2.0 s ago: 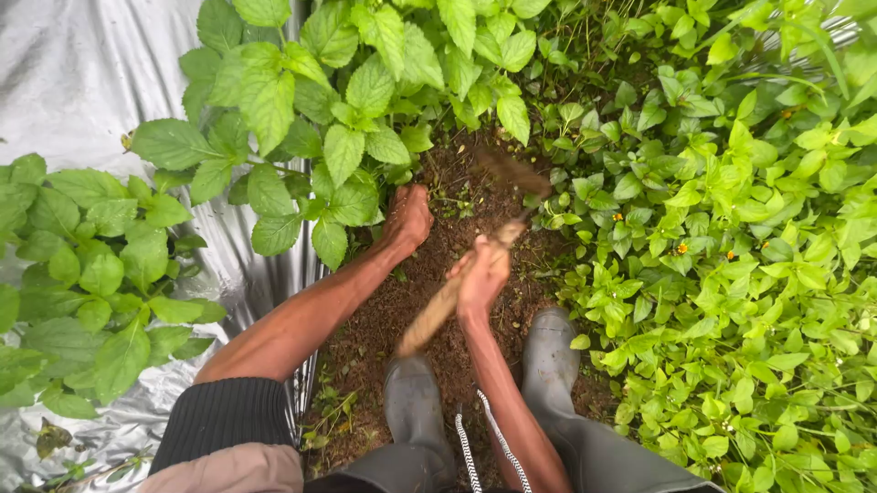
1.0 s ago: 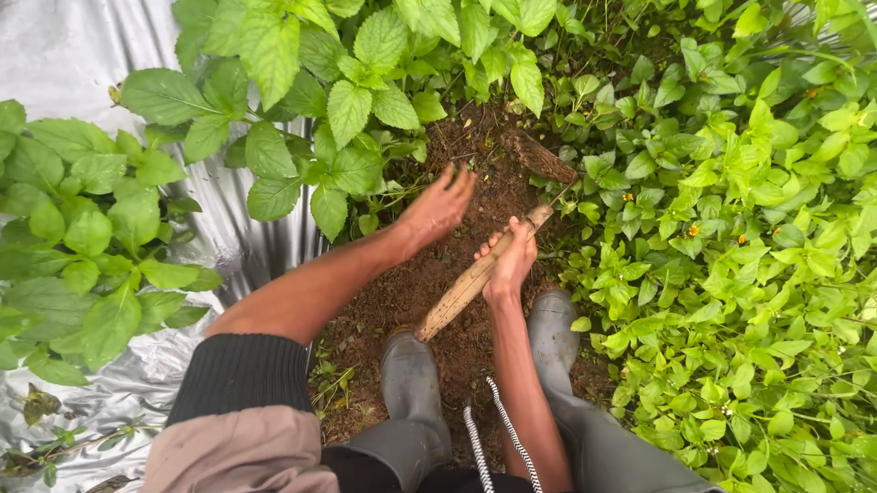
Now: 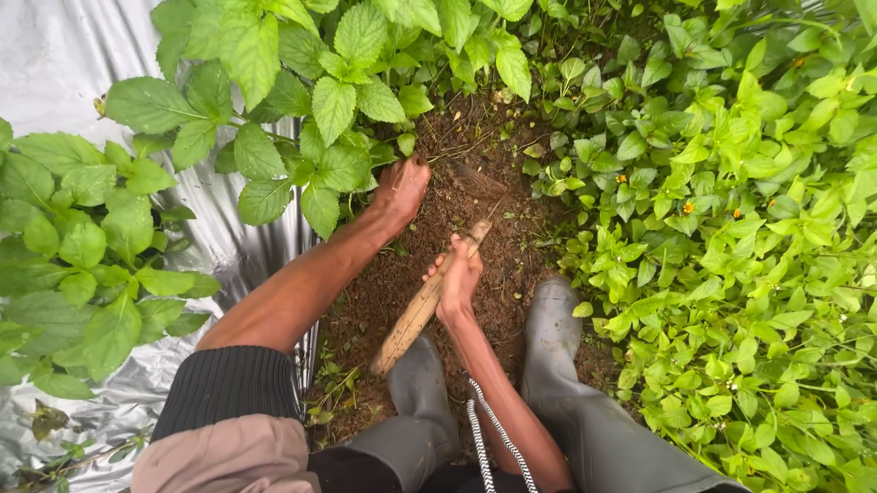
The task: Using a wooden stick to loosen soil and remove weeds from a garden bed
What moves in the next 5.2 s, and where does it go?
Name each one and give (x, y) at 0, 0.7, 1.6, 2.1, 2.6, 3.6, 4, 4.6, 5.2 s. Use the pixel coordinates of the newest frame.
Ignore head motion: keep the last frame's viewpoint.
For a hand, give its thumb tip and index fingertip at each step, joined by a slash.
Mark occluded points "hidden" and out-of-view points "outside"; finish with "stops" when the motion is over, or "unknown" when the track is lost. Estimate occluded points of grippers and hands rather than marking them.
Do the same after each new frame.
small hoe with wooden handle: (455, 259) (437, 263) (445, 241) (463, 228) (435, 213) (435, 205) (452, 205) (452, 211) (456, 205)
left hand: (413, 183)/(415, 178) (399, 173)/(407, 185) (398, 211)/(399, 213) (373, 187)/(361, 156) (372, 175)/(366, 164) (374, 178)/(383, 177) (388, 187)/(400, 191) (401, 173)/(405, 173) (398, 184)/(399, 182)
right hand: (456, 237)/(452, 247) (433, 246)/(428, 252) (435, 216)/(436, 228) (449, 212)/(451, 224) (424, 188)/(424, 204) (419, 180)/(419, 195) (445, 175)/(444, 196) (444, 186)/(444, 207) (451, 176)/(446, 195)

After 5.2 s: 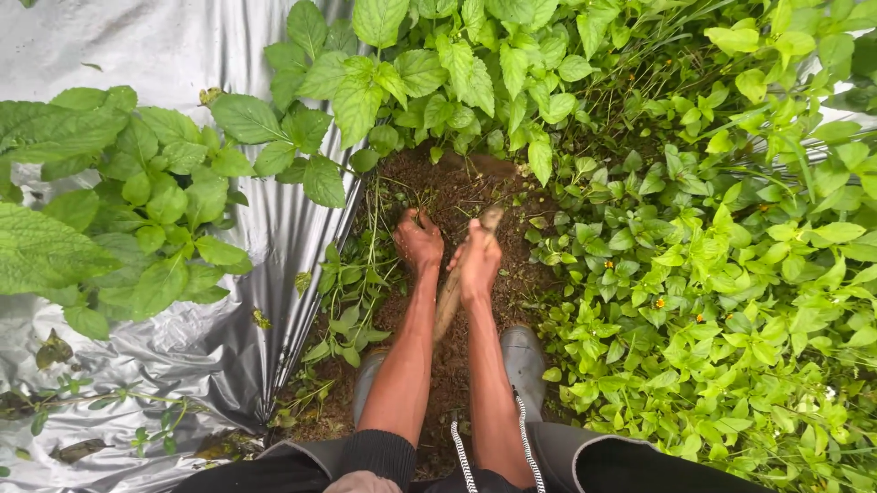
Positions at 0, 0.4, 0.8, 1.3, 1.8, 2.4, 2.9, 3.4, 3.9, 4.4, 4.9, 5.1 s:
small hoe with wooden handle: (473, 246) (465, 259) (456, 259) (459, 266) (477, 260) (474, 256) (481, 251) (461, 249) (464, 244) (448, 245) (436, 248) (438, 249)
bundle of leafy weeds: (351, 294) (351, 294) (351, 294) (351, 294) (351, 294) (351, 294) (351, 294) (351, 294) (351, 294) (351, 294) (351, 294) (320, 362)
left hand: (424, 217)/(425, 215) (414, 216)/(415, 216) (411, 218)/(414, 218) (413, 221)/(417, 218) (425, 224)/(406, 194) (414, 233)/(414, 221) (403, 242)/(410, 236) (411, 240)/(404, 220) (392, 229)/(374, 219) (382, 225)/(389, 228) (381, 245)/(386, 249) (386, 289)/(388, 289)
right hand: (475, 221)/(466, 236) (465, 233)/(460, 252) (452, 231)/(448, 249) (453, 238)/(451, 256) (471, 234)/(466, 251) (466, 230)/(464, 248) (476, 225)/(471, 243) (455, 219)/(452, 238) (459, 217)/(455, 237) (447, 213)/(440, 232) (435, 216)/(429, 236) (435, 218)/(433, 238)

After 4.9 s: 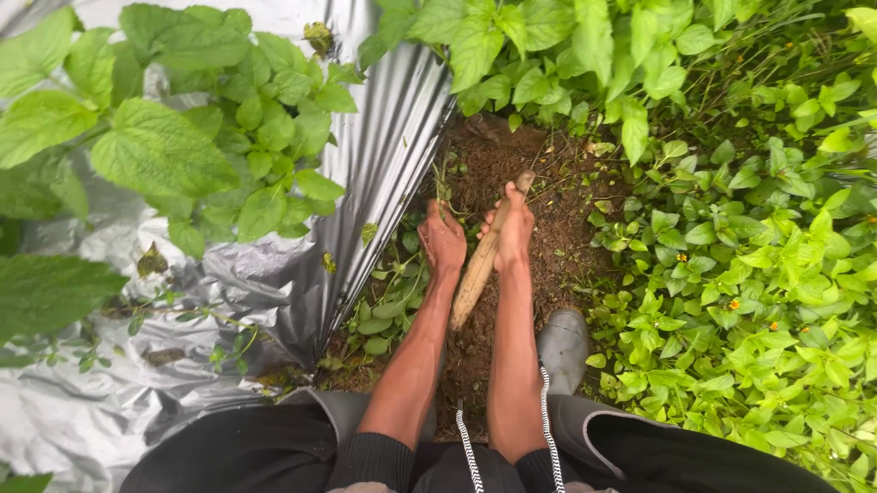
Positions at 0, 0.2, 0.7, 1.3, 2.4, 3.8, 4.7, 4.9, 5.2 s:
small hoe with wooden handle: (504, 216) (507, 217) (543, 214) (583, 221) (552, 184) (540, 167) (547, 190) (568, 187) (556, 200)
bundle of leafy weeds: (391, 294) (381, 311) (450, 205) stops
left hand: (447, 207)/(450, 211) (447, 251)/(447, 251) (494, 199)/(479, 175) (526, 128)/(535, 99) (507, 102)/(503, 108) (507, 113)/(500, 108) (493, 168)/(489, 176) (481, 159)/(477, 170) (462, 182)/(451, 192)
right hand: (509, 183)/(498, 203) (509, 184)/(503, 205) (551, 185)/(538, 205) (605, 185)/(582, 201) (571, 149)/(551, 170) (547, 143)/(533, 154) (557, 162)/(544, 175) (592, 157)/(571, 172) (582, 169)/(558, 185)

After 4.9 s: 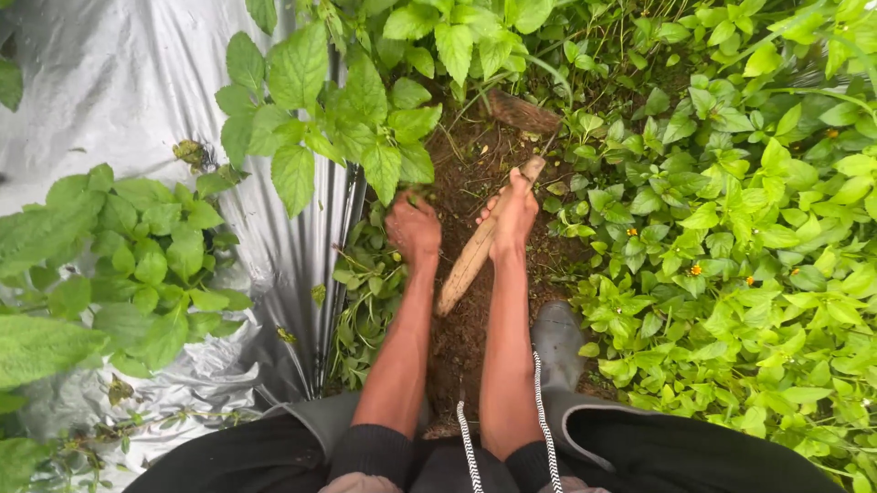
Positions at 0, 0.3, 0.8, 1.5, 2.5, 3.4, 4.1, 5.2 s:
small hoe with wooden handle: (504, 205) (500, 218) (509, 216) (480, 214) (465, 286) (431, 463) outside hidden
bundle of leafy weeds: (366, 288) (366, 288) (366, 288) (366, 288) (385, 262) (379, 340) (414, 369) outside
left hand: (420, 196)/(423, 205) (405, 226)/(401, 236) (434, 188)/(413, 186) (423, 255)/(421, 257) (373, 267)/(351, 339) (370, 332)/(348, 373) (399, 378)/(380, 387) outside
right hand: (516, 170)/(503, 188) (514, 181)/(499, 201) (518, 178)/(505, 200) (485, 176)/(474, 199) (451, 258)/(454, 277) (415, 422)/(416, 450) (483, 464)/outside unknown

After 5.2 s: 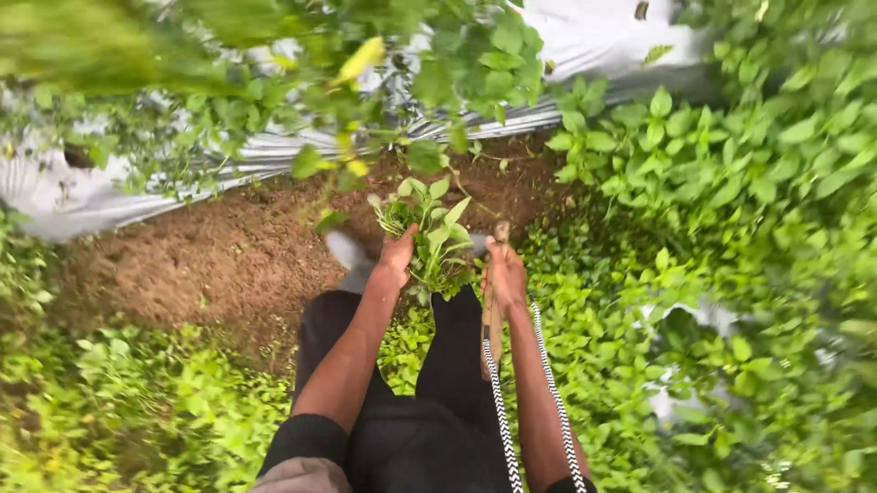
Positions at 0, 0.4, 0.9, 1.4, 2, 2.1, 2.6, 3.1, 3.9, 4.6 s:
small hoe with wooden handle: (497, 274) (344, 323) (120, 393) outside outside outside outside outside outside (163, 458)
bundle of leafy weeds: (425, 230) (276, 274) (112, 351) (99, 380) outside outside outside outside hidden hidden
left hand: (416, 221)/(390, 237) (251, 279)/(274, 279) (90, 358)/(125, 349) (81, 405)/(127, 390) outside outside outside outside outside (91, 315)/(99, 307)
right hand: (489, 241)/(488, 260) (310, 297)/(324, 311) (98, 386)/(110, 393) outside outside outside outside outside outside (145, 425)/(158, 433)

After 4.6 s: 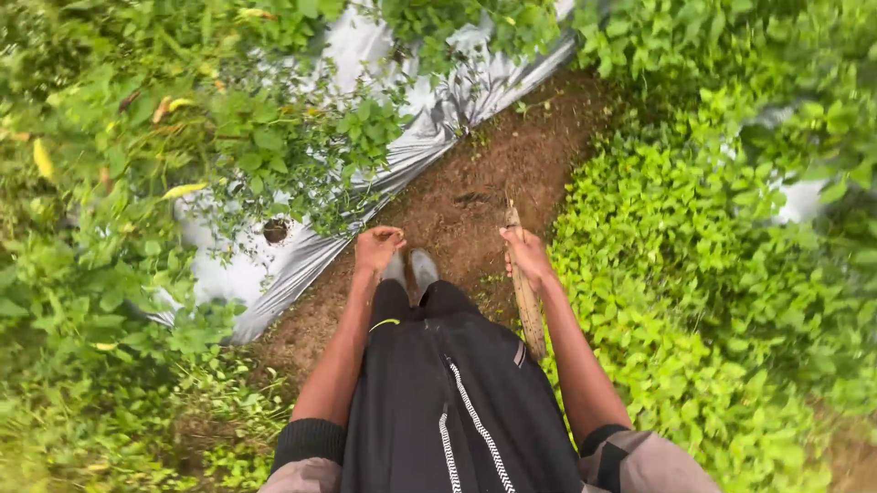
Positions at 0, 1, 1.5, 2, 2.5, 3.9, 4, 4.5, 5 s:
small hoe with wooden handle: (519, 253) (625, 236) (676, 216) (696, 152) (697, 92) (589, 88) (589, 88) (597, 87) (604, 90)
tall broad-leaved weed: hidden hidden (589, 33) (589, 33) (589, 33) (589, 33) (598, 19) (543, 56) (546, 87)
left hand: (403, 233)/(404, 229) (608, 142)/(607, 150) (585, 146)/(578, 152) (577, 105)/(571, 109) (582, 82)/(574, 86) (629, 37)/(655, 22) (627, 29)/(640, 16) (579, 54)/(571, 52) (559, 82)/(555, 87)
right hand: (501, 231)/(505, 244) (630, 209)/(619, 223) (674, 193)/(670, 203) (701, 134)/(694, 143) (702, 72)/(692, 84) (601, 76)/(598, 80) (601, 78)/(598, 80) (606, 77)/(603, 82) (612, 79)/(607, 83)

